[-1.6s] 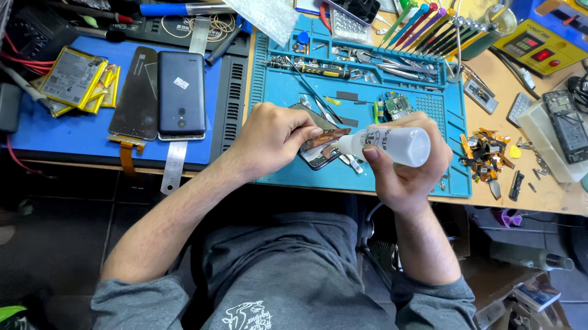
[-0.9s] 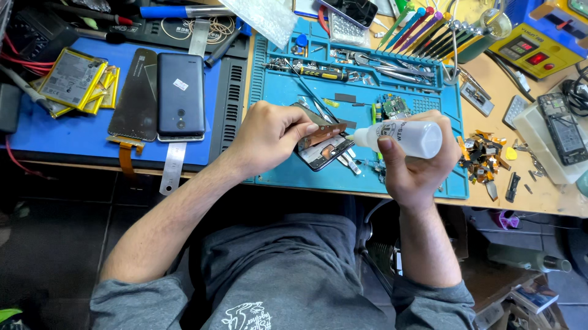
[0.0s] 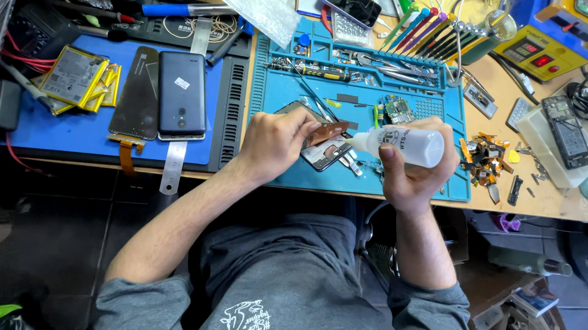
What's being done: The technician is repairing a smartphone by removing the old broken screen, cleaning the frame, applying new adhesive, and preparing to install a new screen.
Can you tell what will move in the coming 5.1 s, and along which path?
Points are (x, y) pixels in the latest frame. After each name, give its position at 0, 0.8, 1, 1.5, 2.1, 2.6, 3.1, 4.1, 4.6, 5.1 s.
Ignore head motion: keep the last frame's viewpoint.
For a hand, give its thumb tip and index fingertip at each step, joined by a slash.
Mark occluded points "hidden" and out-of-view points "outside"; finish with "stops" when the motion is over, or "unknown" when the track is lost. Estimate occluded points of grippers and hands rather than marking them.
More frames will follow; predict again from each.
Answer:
translucent squeeze bottle: (401, 145) (383, 145) (396, 137) (400, 138) (385, 143) (379, 145) (368, 147) (399, 137) (399, 119) (504, 135)
left hand: (315, 118)/(308, 131) (313, 113)/(309, 125) (310, 110)/(307, 124) (315, 117)/(309, 127) (307, 111)/(297, 120) (308, 112)/(298, 125) stops
right hand: (384, 143)/(405, 137) (364, 146)/(386, 138) (382, 137)/(402, 132) (390, 140)/(407, 132) (366, 143)/(387, 136) (360, 146)/(382, 138) (348, 148)/(369, 141) (385, 137)/(405, 130) (397, 125)/(391, 108) (499, 143)/(509, 129)

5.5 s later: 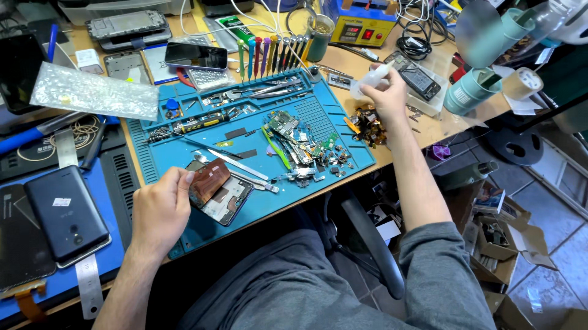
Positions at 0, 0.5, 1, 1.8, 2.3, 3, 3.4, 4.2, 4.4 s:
translucent squeeze bottle: (371, 82) (346, 90) stops
copper-backed phone screen: (209, 181) (211, 178) (211, 181) (203, 181) (200, 176) (200, 173) (199, 171) (191, 164) (190, 166)
smartphone frame: (218, 193) (221, 192) (204, 200) (202, 200) (203, 199) (209, 201) (211, 201) (214, 201) (217, 201)
left hand: (190, 173)/(190, 185) (193, 172)/(191, 180) (196, 179)/(193, 188) (199, 178)/(198, 184) (195, 168)/(197, 174) (191, 164)/(193, 174) (188, 162)/(191, 172) (176, 151)/(179, 166) (170, 153)/(175, 167)
right hand: (358, 90)/(373, 67) (357, 104)/(383, 71) (222, 191)/(218, 195) (218, 198)/(217, 202) (218, 195)/(220, 197) (225, 200)/(227, 201) (226, 203)/(229, 202) (234, 208)/(236, 206) (237, 209)/(238, 206)

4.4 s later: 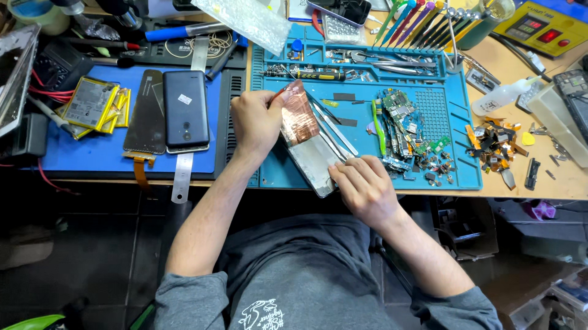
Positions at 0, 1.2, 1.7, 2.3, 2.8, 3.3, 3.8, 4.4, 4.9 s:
translucent squeeze bottle: (500, 97) (500, 97) (500, 97) (500, 97) (500, 97) (512, 90) (437, 93) (362, 112) (353, 118)
left hand: (286, 94)/(284, 109) (285, 94)/(284, 107) (295, 85)/(295, 99) (319, 152)/(300, 125) (292, 134)/(283, 142) (291, 121)/(279, 132) (299, 127)/(285, 138) (295, 120)/(281, 133) (294, 119)/(279, 133)
right hand: (333, 174)/(331, 171) (341, 184)/(339, 181) (336, 176)/(332, 173) (342, 174)/(336, 169) (440, 144)/(440, 144) (496, 102)/(534, 87) (441, 99)/(440, 73) (351, 109)/(372, 111) (340, 114)/(361, 118)

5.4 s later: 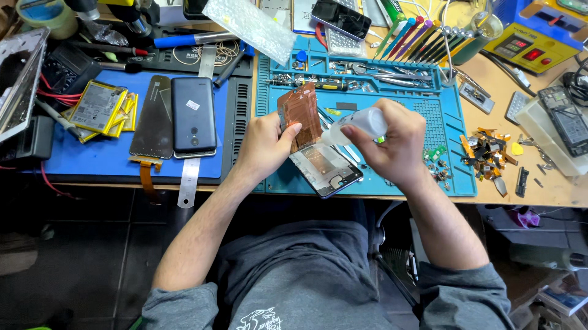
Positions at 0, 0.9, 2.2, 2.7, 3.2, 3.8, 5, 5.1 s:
translucent squeeze bottle: (358, 126) (460, 111) (492, 105) stops
copper-backed phone screen: (300, 116) (298, 117) (296, 115) (294, 117) (302, 117) (294, 116) (270, 78) (266, 84)
smartphone frame: (319, 162) (311, 162) (308, 162) (308, 169) (310, 168) (310, 165) (316, 174) (314, 172)
left hand: (295, 126)/(284, 140) (293, 127)/(278, 141) (293, 120)/(279, 133) (288, 123)/(282, 134) (297, 118)/(290, 128) (287, 119)/(281, 132) (266, 82)/(265, 99) (258, 92)/(261, 95)
right hand: (346, 123)/(368, 125) (438, 130)/(458, 100) (332, 166)/(319, 165) (328, 170)/(325, 169) (329, 172)/(329, 172) (331, 169)/(328, 169) (341, 183)/(332, 178) (342, 184)/(329, 177)

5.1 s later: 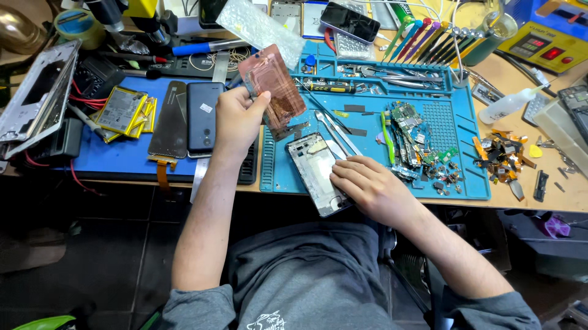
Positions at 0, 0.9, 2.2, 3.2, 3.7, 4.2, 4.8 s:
copper-backed phone screen: (273, 89) (524, 201) hidden hidden hidden hidden hidden
small flex cable scrap: (315, 147) (315, 147) (315, 147) (302, 134) (299, 138) (298, 140) (293, 140)
left hand: (266, 97)/(269, 100) (435, 223)/(443, 201) (355, 242)/(351, 236) (298, 164)/(291, 156) (309, 175)/(300, 162) (308, 176)/(297, 163) (307, 179)/(299, 168)
right hand: (344, 185)/(332, 178) (545, 234)/(548, 228) (400, 223)/(401, 215) (307, 148)/(314, 148) (306, 149)/(311, 149) (308, 148)/(312, 149) (298, 151)/(308, 151)

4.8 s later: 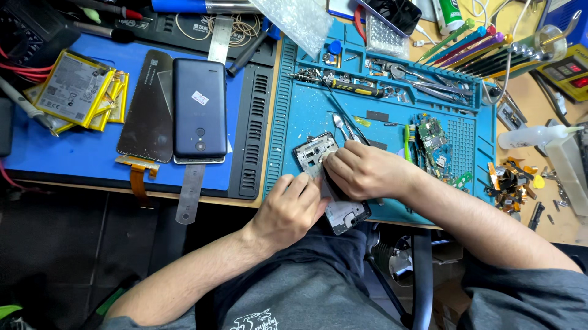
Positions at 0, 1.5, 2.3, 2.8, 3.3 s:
small flex cable scrap: (324, 158) (325, 157) (324, 154) (330, 149) (458, 193)
right hand: (325, 167)/(335, 166) (327, 162)/(333, 164) (329, 154)/(333, 154) (341, 145)/(342, 146) (459, 187)/(456, 183)

